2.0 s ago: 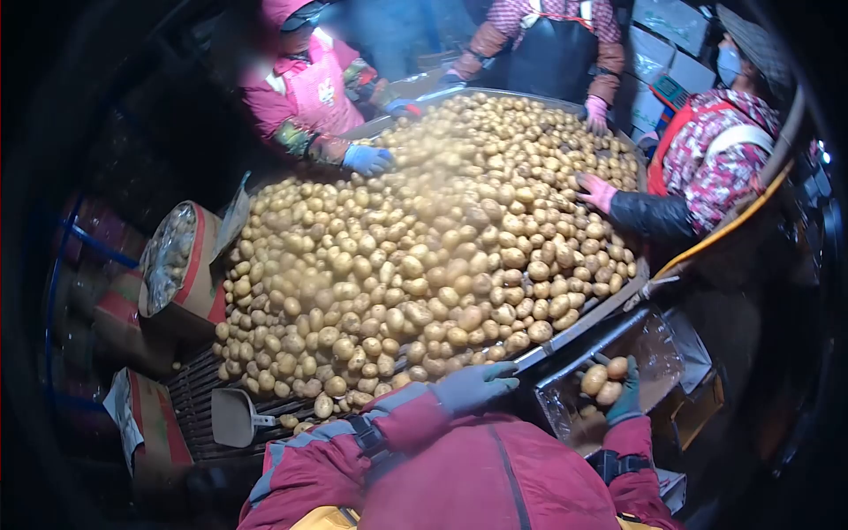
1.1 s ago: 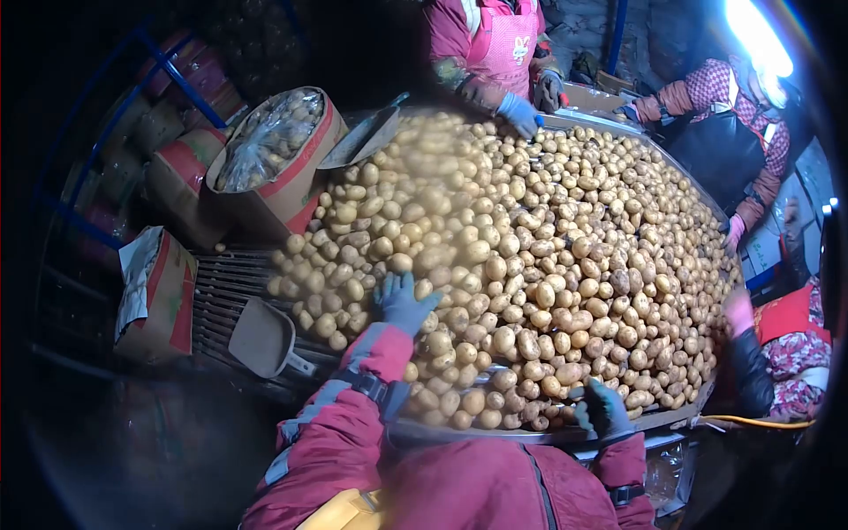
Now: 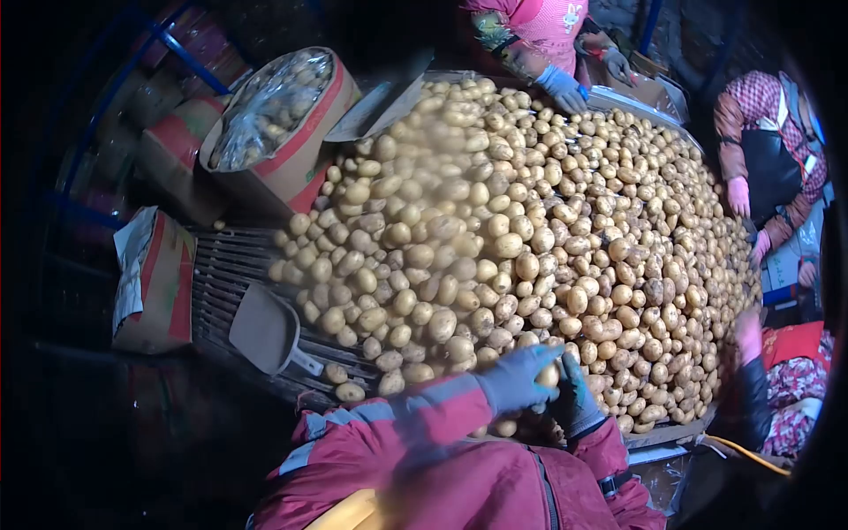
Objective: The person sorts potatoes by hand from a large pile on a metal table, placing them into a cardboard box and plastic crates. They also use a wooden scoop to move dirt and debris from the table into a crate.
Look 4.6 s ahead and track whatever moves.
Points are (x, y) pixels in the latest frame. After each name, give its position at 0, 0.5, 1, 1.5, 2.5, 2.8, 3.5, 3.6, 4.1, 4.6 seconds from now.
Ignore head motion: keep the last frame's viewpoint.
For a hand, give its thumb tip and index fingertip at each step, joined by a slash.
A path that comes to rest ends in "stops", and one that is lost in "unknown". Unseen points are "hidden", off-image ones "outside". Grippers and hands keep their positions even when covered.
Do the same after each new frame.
small round potato: (547, 375) (561, 406) (546, 410) (522, 414) (534, 387) (525, 385) (508, 367) (516, 367) (578, 429) (621, 471)
large round potato: hidden hidden hidden hidden hidden hidden (355, 315) (384, 338) (510, 401) (577, 427)
left hand: (555, 387)/(558, 343) (422, 241)/(396, 217) (492, 275)/(470, 238) (452, 342)/(439, 306) (296, 268)/(286, 257) (306, 272)/(294, 251) (330, 292)/(371, 287) (363, 303)/(408, 309) (526, 366)/(546, 392) (595, 400)/(603, 413)
right hand: (565, 359)/(538, 363) (569, 378)/(543, 378) (553, 393)/(533, 380) (529, 395)/(508, 387) (543, 359)/(516, 364) (533, 362)/(515, 358) (530, 333)/(492, 336) (541, 332)/(499, 338) (593, 409)/(562, 394) (638, 462)/(626, 445)

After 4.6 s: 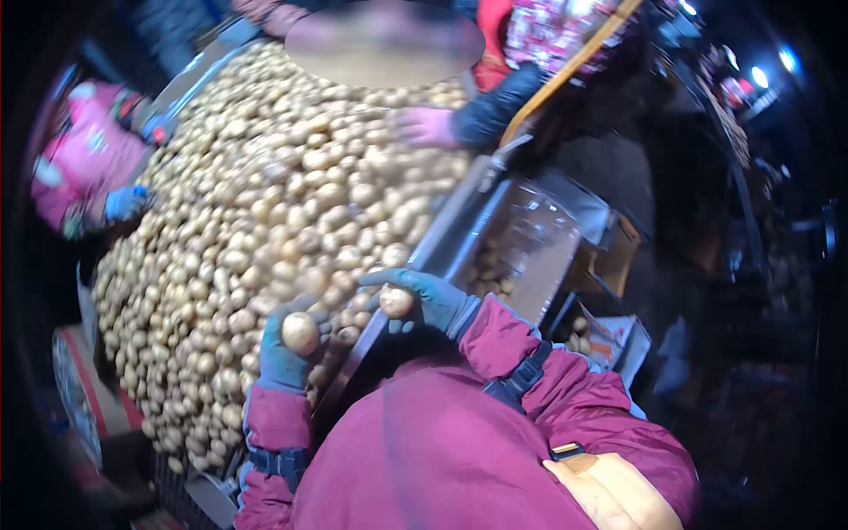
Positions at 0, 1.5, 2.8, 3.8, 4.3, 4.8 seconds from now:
large round potato: (301, 333) (308, 317) (255, 298) (274, 292) (316, 304) (526, 285)
small oval potato: hidden hidden hidden (183, 311) (261, 338) (332, 316)
left hand: (277, 305)/(310, 296) (222, 359)/(189, 361) (122, 260)/(112, 259) (188, 309)/(175, 292) (243, 306)/(273, 303) (332, 280)/(355, 290)
right hand: (390, 279)/(368, 282) (293, 298)/(288, 317) (242, 271)/(244, 294) (262, 254)/(253, 289) (298, 269)/(286, 299) (532, 262)/(511, 268)

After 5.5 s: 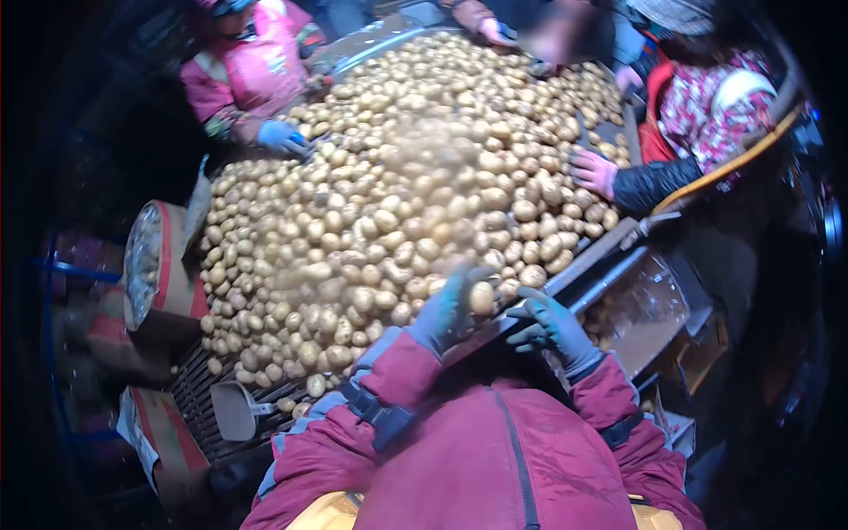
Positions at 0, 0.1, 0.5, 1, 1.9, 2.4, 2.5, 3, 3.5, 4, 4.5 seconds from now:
small oval potato: (482, 298) (487, 308) (443, 317) (469, 292) (446, 297) (362, 293) (371, 293) (404, 295) (403, 301) (389, 301) (392, 304)
left hand: (467, 264)/(495, 274) (469, 282)/(492, 283) (332, 299)/(313, 279) (366, 252)/(329, 214) (223, 264)/(225, 265) (283, 282)/(275, 267) (271, 281)/(269, 272) (231, 266)/(232, 261) (263, 244)/(258, 250) (286, 254)/(283, 247) (270, 276)/(275, 257)
right hand: (536, 302)/(523, 297) (492, 296)/(481, 296) (430, 297)/(420, 303) (455, 262)/(451, 274) (433, 269)/(430, 290) (345, 271)/(350, 290) (356, 270)/(359, 291) (391, 297)/(387, 283) (393, 277)/(390, 293) (378, 274)/(373, 293) (378, 276)/(377, 300)

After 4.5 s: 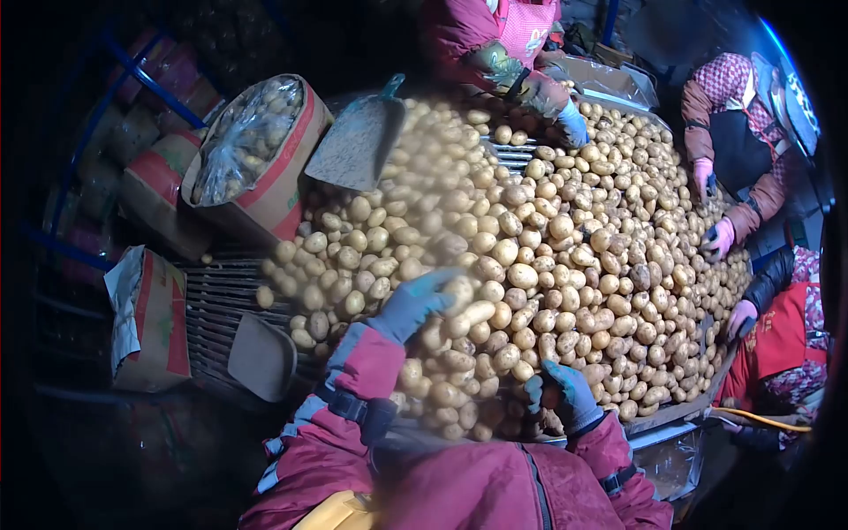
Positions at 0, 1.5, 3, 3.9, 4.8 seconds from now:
small oval potato: (551, 395) (567, 392) (611, 457) (626, 528) outside
brownish potato: hidden (475, 250) (615, 425) (646, 512) hidden
large oblong potato: hidden hidden (570, 396) (633, 453) (633, 445)
left hand: (453, 298)/(461, 272) (484, 256)/(478, 245) (576, 367)/(589, 382) (653, 436)/(642, 454) (649, 420)/(646, 435)
right hand: (552, 362)/(536, 381) (570, 363)/(549, 374) (616, 436)/(603, 422) (645, 516)/(639, 512) (653, 522)/(646, 513)

